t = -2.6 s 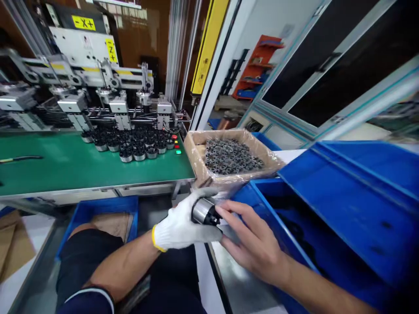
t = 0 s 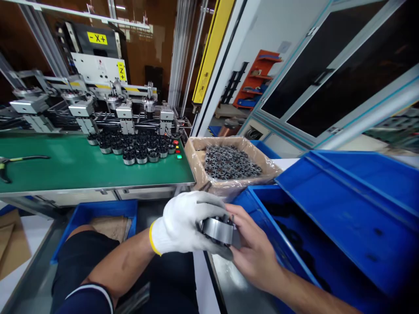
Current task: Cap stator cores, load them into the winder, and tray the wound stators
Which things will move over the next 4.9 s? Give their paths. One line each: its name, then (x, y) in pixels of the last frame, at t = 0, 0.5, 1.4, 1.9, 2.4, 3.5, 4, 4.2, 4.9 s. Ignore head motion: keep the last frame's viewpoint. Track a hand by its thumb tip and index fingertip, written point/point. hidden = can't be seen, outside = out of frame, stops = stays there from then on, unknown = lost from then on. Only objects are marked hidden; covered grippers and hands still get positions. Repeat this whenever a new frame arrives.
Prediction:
steel stator core: (219, 230) (216, 219) (164, 183) (108, 156) hidden hidden hidden hidden hidden
steel stator core: hidden hidden hidden hidden hidden (201, 181) (192, 207) (188, 206) (194, 211)
black plastic end cap: (221, 218) (217, 208) hidden hidden hidden hidden hidden hidden hidden
black plastic end cap: hidden hidden hidden hidden hidden hidden (224, 203) (224, 212) (205, 215)
left hand: (233, 258)/(230, 218) (230, 247)/(222, 198) (168, 190)/(161, 174) (113, 161)/(111, 151) (209, 163)/(208, 157) (204, 184)/(204, 180) (182, 211)/(193, 189) (192, 230)/(194, 190) (211, 240)/(204, 192)
right hand: (223, 233)/(215, 217) (228, 224)/(226, 206) (215, 224)/(219, 199) unknown

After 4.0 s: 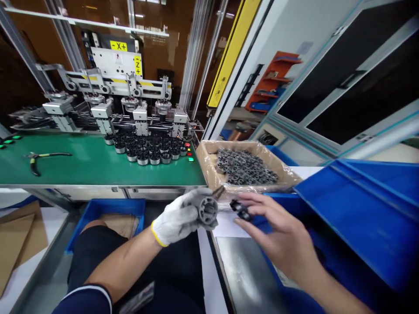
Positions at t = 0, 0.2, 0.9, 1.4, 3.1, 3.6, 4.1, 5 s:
steel stator core: (208, 210) (203, 209) (209, 215) (210, 223) (212, 220) (214, 215) (205, 217) (209, 224)
black plastic end cap: (241, 209) (241, 218) (221, 219) (221, 231) (214, 218) hidden hidden (201, 223)
black plastic end cap: hidden hidden hidden hidden hidden hidden (254, 227) (220, 232)
left hand: (199, 214)/(208, 192) (207, 233)/(209, 194) (228, 245)/(218, 196) (229, 265)/(227, 207) (229, 251)/(231, 213) (218, 251)/(231, 203) (227, 266)/(221, 199) (234, 264)/(225, 207)
right hand: (239, 214)/(247, 216) (234, 224)/(244, 227) (230, 234)/(223, 225) (231, 235)/(223, 224) unknown

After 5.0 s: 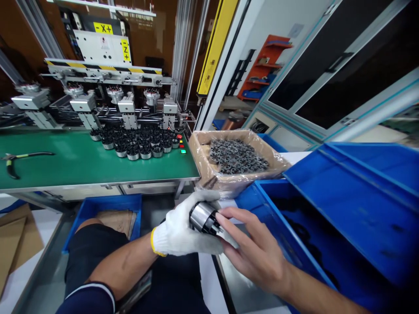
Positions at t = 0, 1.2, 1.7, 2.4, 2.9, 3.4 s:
steel stator core: (201, 215) (207, 224) (205, 214) (204, 201) (217, 225) (219, 223)
black plastic end cap: (212, 223) (217, 225) (214, 213) (210, 197) (221, 214) (224, 213)
left hand: (226, 254)/(217, 197) (216, 241)/(218, 199) unknown
right hand: (228, 229)/(215, 219) (230, 227)/(219, 225) (238, 213)/(232, 206) (232, 213)/(224, 195) (221, 226)/(216, 211) (235, 224)/(228, 207)

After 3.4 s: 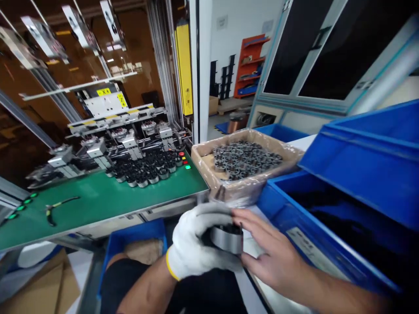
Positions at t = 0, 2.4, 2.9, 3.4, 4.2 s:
steel stator core: hidden hidden (229, 163) (192, 215) (221, 232)
black plastic end cap: hidden hidden hidden (305, 196) (231, 241)
left hand: (254, 282)/(233, 220) (220, 174)/(221, 169) (236, 167)/(230, 163) (173, 207)/(195, 196) (250, 274)/(223, 203)
right hand: (246, 238)/(229, 220) (299, 220)/(309, 232) unknown

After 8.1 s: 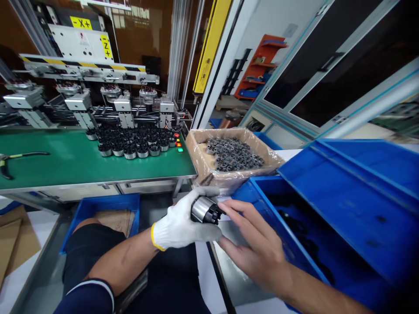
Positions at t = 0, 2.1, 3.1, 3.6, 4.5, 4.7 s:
steel stator core: (201, 208) (214, 203) (3, 238) outside hidden hidden
black plastic end cap: (213, 214) (206, 204) (10, 222) outside hidden hidden
left hand: (222, 238)/(217, 194) (223, 225)/(212, 195) outside outside (66, 154)/(52, 144) (6, 163)/(4, 170)
right hand: (223, 223)/(218, 207) (231, 210)/(229, 196) (46, 233)/(14, 215) (11, 209)/outside unknown

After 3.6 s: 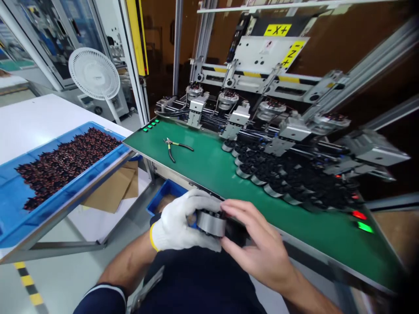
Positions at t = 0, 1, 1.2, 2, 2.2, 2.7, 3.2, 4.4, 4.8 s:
cutting pliers with black and yellow handles: (172, 145) (172, 145) (172, 145) (179, 148) (180, 141) (216, 64) (211, 65) (210, 72) (205, 71)
left hand: (225, 252)/(221, 209) (214, 162)/(208, 149) (179, 153)/(174, 156) (177, 171)/(172, 173) (176, 176)/(172, 174) (180, 169)/(177, 153) (178, 162)/(179, 147) stops

